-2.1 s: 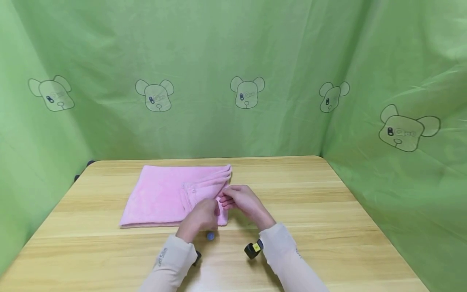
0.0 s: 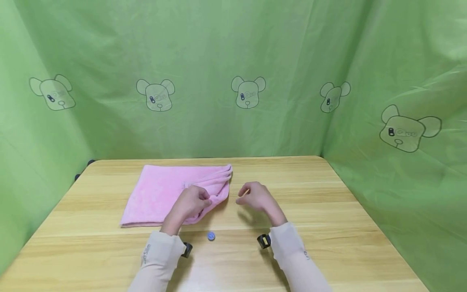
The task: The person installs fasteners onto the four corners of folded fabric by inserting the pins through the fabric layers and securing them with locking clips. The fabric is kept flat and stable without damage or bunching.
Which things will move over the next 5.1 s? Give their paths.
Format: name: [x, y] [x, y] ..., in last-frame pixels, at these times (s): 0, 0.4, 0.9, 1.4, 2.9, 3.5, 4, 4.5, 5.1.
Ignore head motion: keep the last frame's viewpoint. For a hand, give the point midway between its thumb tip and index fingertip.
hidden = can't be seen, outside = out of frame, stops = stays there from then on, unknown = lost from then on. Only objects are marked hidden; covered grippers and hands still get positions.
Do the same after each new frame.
right hand: [249, 199] [264, 216] [263, 217] unknown

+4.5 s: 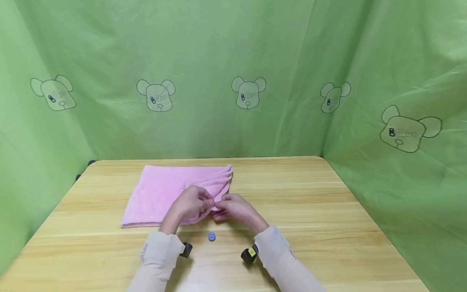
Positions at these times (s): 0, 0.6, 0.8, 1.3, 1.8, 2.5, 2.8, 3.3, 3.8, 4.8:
blue round fastener cap: [212, 236] [212, 236] [212, 236] [212, 236] [213, 234] [205, 203] [207, 191] [208, 194] [211, 195] [213, 200]
left hand: [223, 204] [223, 206] [222, 206] [220, 219] [226, 235] [219, 205] [222, 191] [221, 192] [222, 194] [226, 198]

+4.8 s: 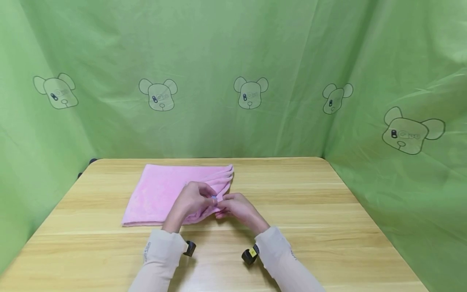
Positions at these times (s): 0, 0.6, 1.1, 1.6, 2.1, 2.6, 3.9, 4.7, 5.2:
blue round fastener cap: [215, 200] [214, 201] [215, 202] [217, 204] [219, 218] stops
left hand: [227, 198] [225, 199] [226, 202] [228, 206] [226, 205] [202, 182] [218, 195] [227, 202] [236, 202]
right hand: [227, 205] [225, 199] [226, 201] [232, 201] [238, 194] [238, 193] [240, 193] [242, 200] [245, 200]

